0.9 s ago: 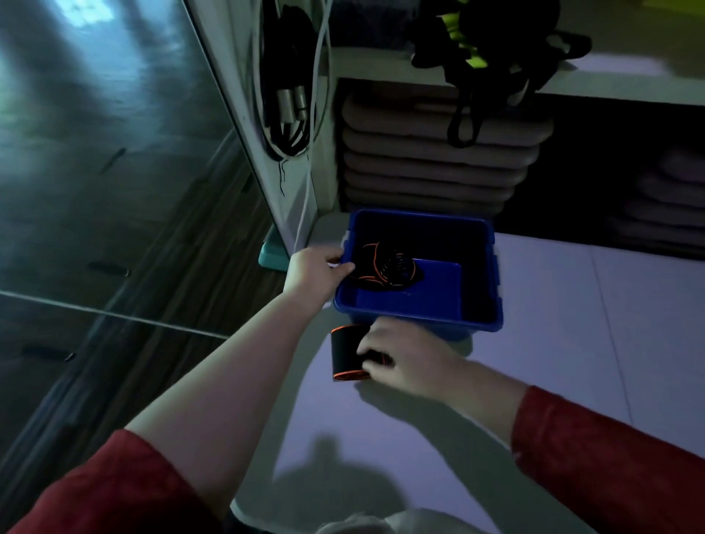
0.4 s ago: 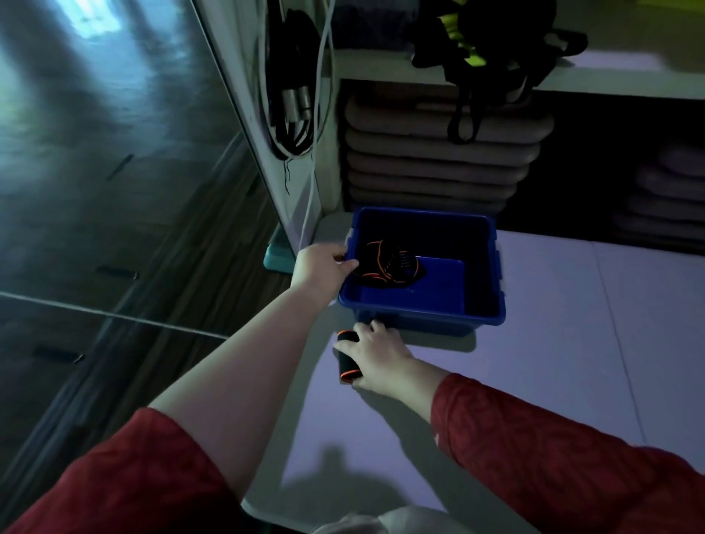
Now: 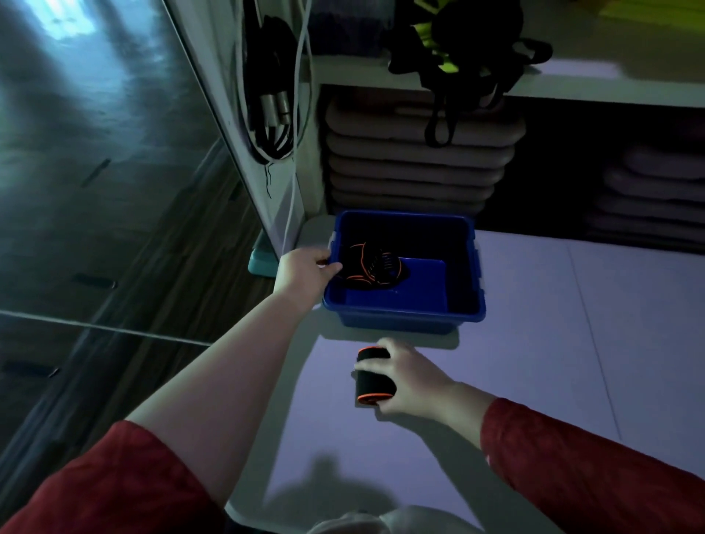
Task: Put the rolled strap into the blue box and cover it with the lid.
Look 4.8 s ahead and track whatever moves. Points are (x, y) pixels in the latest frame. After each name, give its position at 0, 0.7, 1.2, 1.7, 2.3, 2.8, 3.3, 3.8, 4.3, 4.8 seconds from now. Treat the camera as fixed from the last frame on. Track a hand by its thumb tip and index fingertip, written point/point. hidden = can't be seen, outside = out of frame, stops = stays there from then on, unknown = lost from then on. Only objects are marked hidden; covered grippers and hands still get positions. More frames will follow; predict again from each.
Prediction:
rolled black strap with orange edges: (374, 375) (385, 304) (398, 306) (373, 307) (367, 307) (386, 310) hidden hidden hidden hidden
blue plastic box: (405, 271) (409, 280) (413, 287) (413, 286) (412, 285) (415, 310) stops
left hand: (337, 265)/(330, 253) (341, 272)/(334, 266) (344, 271)/(337, 273) (344, 272)/(335, 272) (346, 274)/(337, 274) (379, 256)/(368, 245) outside unknown
right hand: (377, 409)/(356, 364) (392, 323)/(370, 296) (405, 306)/(385, 292) (367, 295)/(372, 292) (377, 328)/(368, 295) (442, 291)/(433, 270) outside unknown

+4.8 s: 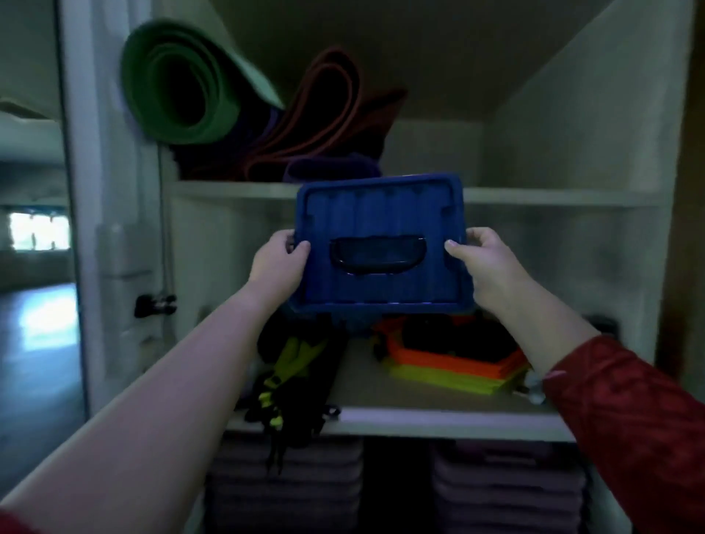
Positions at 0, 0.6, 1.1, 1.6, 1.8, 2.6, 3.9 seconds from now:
blue lid with black handle: (379, 244) outside outside outside outside outside outside
left hand: (306, 237)/(299, 230) outside outside outside outside outside outside
right hand: (445, 239)/(453, 233) outside outside outside outside outside outside

